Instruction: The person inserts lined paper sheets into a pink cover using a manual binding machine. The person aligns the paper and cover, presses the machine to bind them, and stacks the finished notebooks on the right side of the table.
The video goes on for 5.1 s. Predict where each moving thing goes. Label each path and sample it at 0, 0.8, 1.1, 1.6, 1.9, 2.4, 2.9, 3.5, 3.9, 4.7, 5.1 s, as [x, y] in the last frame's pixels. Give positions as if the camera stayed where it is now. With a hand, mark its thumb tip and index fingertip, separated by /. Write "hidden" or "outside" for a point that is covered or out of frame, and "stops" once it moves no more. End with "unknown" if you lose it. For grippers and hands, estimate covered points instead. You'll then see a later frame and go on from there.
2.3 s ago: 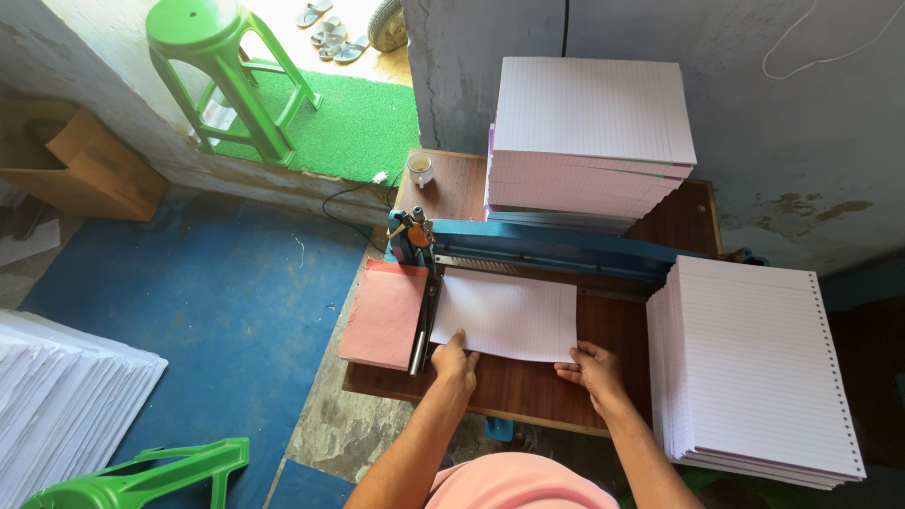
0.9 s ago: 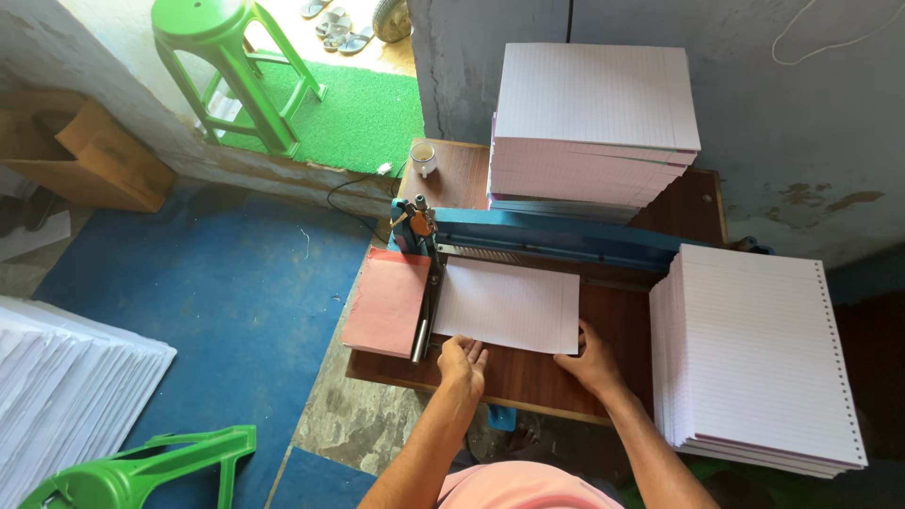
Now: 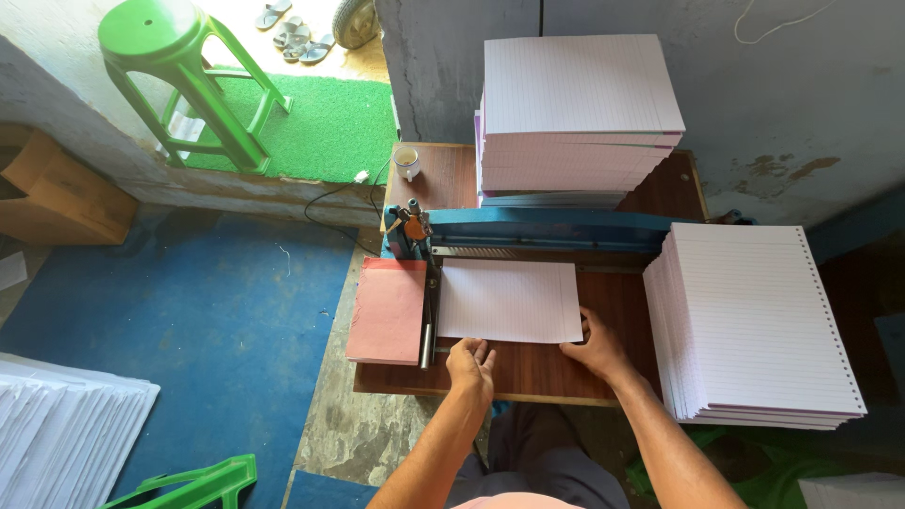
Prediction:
bunch of lined paper sheets: [509, 301] [509, 301] [510, 301] [510, 300] [510, 300] [517, 306] [527, 294] [572, 247] [573, 246] [770, 312] [775, 313]
left hand: [475, 336]/[476, 334] [475, 334]/[478, 332] [476, 336]/[479, 333] [472, 335]/[477, 333] [466, 336]/[473, 335] [521, 374]/[523, 341] [527, 314]/[530, 302] [521, 254]/[529, 238] [512, 236]/[513, 237] [692, 301]/[677, 295] [685, 288]/[674, 300]
right hand: [556, 343]/[574, 301] [557, 343]/[573, 300] [557, 342]/[574, 301] [571, 314]/[576, 311] [562, 318]/[557, 320] [568, 339]/[562, 338] [621, 310]/[582, 324] [565, 289]/[563, 267] [612, 274]/[608, 271] [804, 322]/[816, 306] [799, 324]/[812, 308]

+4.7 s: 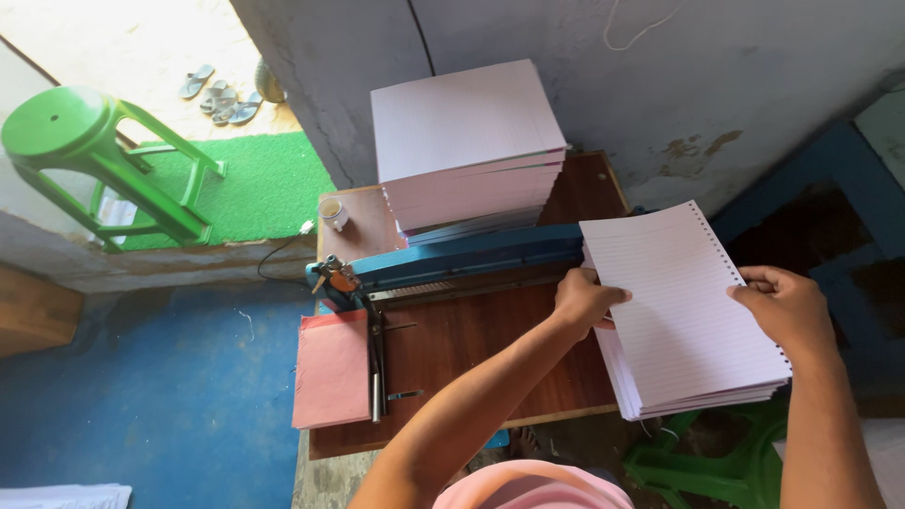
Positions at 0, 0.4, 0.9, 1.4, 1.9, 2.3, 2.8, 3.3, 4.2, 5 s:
lined sheets with teal back cover: [464, 120] [464, 120] [464, 120] [464, 120] [464, 120] [464, 120] [467, 118] [466, 118] [477, 128] [464, 293]
left hand: [628, 297]/[615, 292] [619, 285]/[613, 298] [619, 289]/[602, 296] [657, 297]/[607, 287] [626, 289]/[612, 273] [522, 204]/[522, 177] [477, 183]/[484, 168] [478, 186]/[487, 170] [437, 191]/[451, 190] [410, 354]/[422, 356]
right hand: [732, 296]/[741, 278] [731, 298]/[740, 280] [733, 300]/[742, 283] [742, 270]/[727, 290] [721, 230]/[745, 222] [620, 130]/[610, 148] [586, 115]/[573, 142] [565, 109]/[560, 124] [578, 152]/[572, 150] [561, 326]/[551, 320]

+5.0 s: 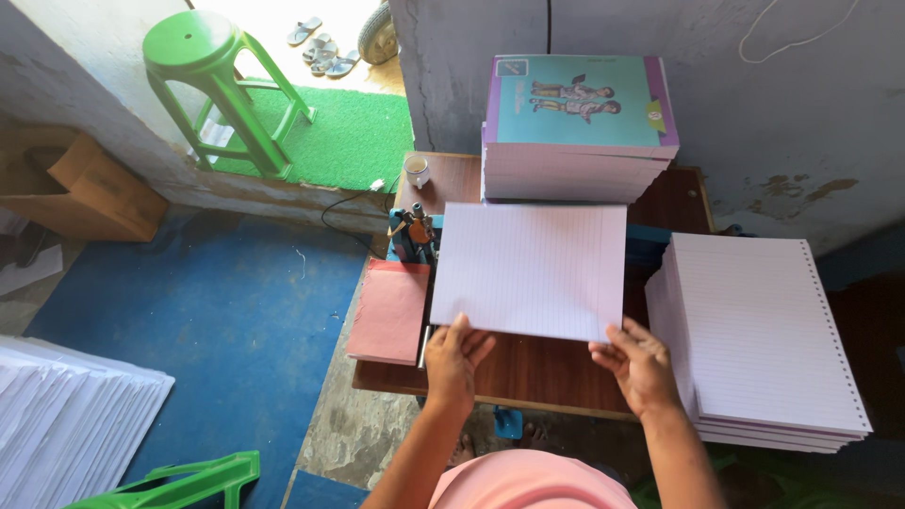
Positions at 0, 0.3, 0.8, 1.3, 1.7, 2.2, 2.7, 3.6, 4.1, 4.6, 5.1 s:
lined sheets with teal back cover: [532, 269] [529, 313] [522, 326] [519, 306] [510, 306] stops
left hand: [461, 317]/[471, 322] [466, 355]/[471, 368] [472, 355]/[479, 359] [474, 328]/[483, 330] [464, 327]/[472, 329] [461, 328]/[469, 329] [475, 327]/[472, 336] stops
right hand: [613, 329]/[604, 322] [605, 367]/[596, 360] [584, 364]/[591, 360] [580, 332]/[577, 331] [569, 332]/[565, 332] [560, 332]/[581, 310] [557, 356]/[565, 315] [554, 345]/[551, 310] [557, 345]/[556, 308] [553, 343]/[552, 310] [547, 342]/[560, 306]

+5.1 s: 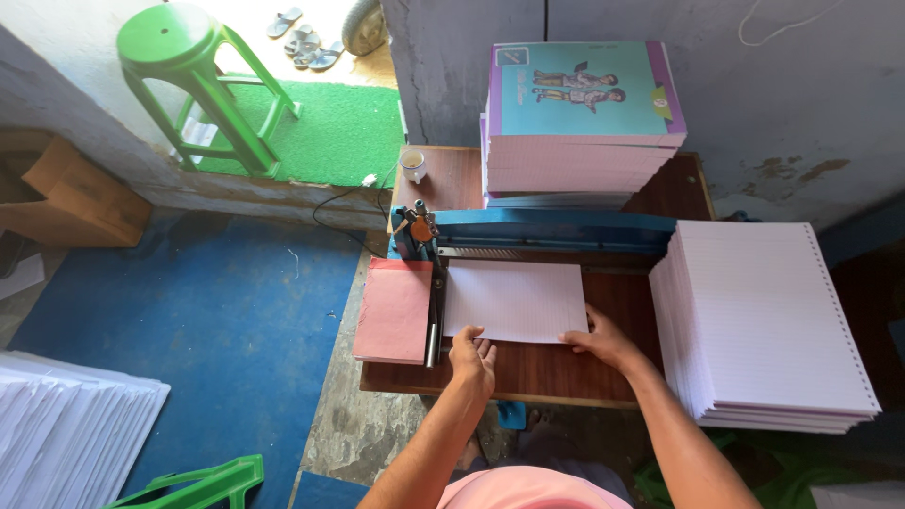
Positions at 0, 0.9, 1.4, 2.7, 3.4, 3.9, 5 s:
lined sheets with teal back cover: [515, 301] [519, 306] [529, 295] [684, 294] [766, 311] stops
left hand: [477, 321]/[476, 326] [519, 370]/[522, 338] [522, 308]/[523, 299] [617, 281]/[616, 281] [688, 292]/[676, 301] [689, 297]/[655, 302] [687, 277]/[627, 268]
right hand: [552, 334]/[562, 297] [575, 332]/[573, 329] [614, 298]/[593, 311] [737, 292]/[732, 293] [808, 322]/[810, 322] [805, 327]/[815, 324] [824, 268]/[835, 266]

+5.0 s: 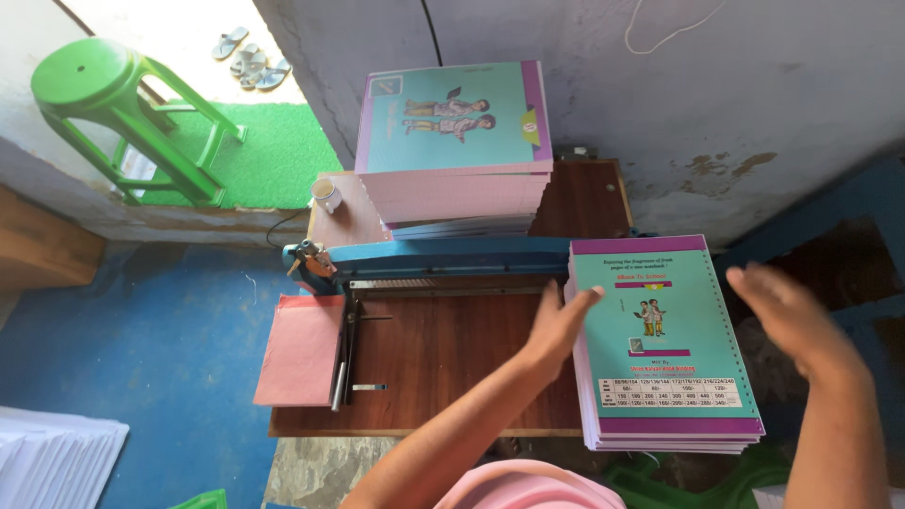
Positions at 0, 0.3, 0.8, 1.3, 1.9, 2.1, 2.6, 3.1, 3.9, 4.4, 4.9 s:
lined sheets with teal front cover: [452, 116] [452, 116] [452, 116] [460, 118] [457, 117] [457, 117] [457, 116] [442, 115] [420, 280] [438, 332] [458, 327]
left hand: [598, 294]/[550, 284] [527, 255]/[519, 240] [412, 177]/[390, 144] [406, 178]/[401, 161] [409, 181]/[402, 163] [411, 182]/[403, 164] [417, 178]/[403, 163] [388, 155]/[369, 125] [377, 269]/[364, 281] [394, 330]/[398, 331] [391, 324]/[395, 312]
right hand: [733, 276]/[752, 269] [632, 199]/[643, 167] [496, 180]/[496, 161] [496, 176]/[499, 161] [499, 172]/[500, 162] [501, 170]/[501, 161] [502, 164]/[501, 158] [501, 118]/[501, 121] [492, 259]/[494, 254] [500, 328]/[500, 311] [543, 321]/[541, 300]

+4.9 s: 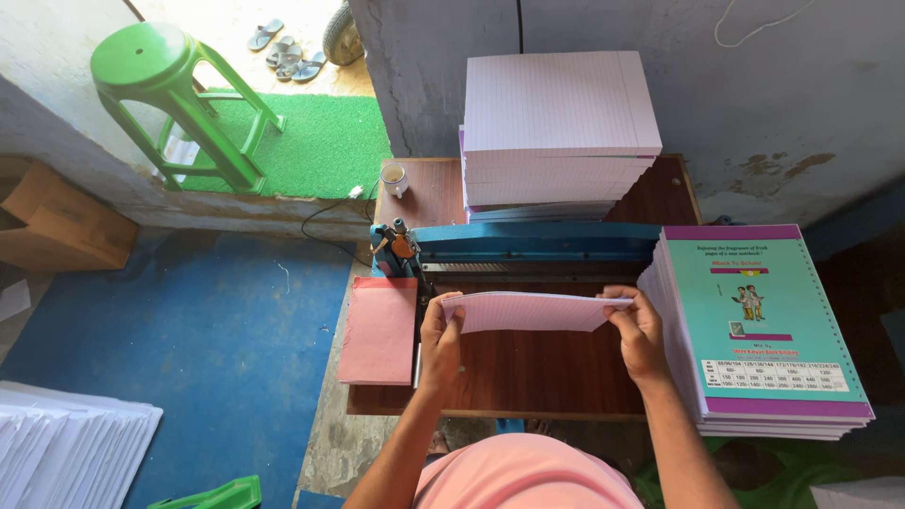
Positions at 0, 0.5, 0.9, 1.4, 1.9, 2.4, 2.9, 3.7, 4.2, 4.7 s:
lined sheets with teal front cover: [534, 311] [533, 309] [531, 309] [530, 306] [532, 308] [533, 310] [519, 338] [512, 320] [508, 318] [503, 318]
left hand: [460, 308]/[463, 297] [457, 303]/[463, 296] [456, 302]/[463, 298] [452, 296]/[460, 294] [453, 303]/[457, 296] [428, 312]/[456, 312] [442, 335]/[458, 351] [465, 320]/[461, 320] [484, 354]/[477, 354] [488, 347]/[488, 355]
right hand: [610, 310]/[608, 290] [608, 307]/[602, 298] [609, 307]/[599, 301] [621, 305]/[615, 293] [629, 308]/[619, 298] [631, 313]/[625, 312] [597, 371]/[600, 362] [577, 343]/[572, 337] stops

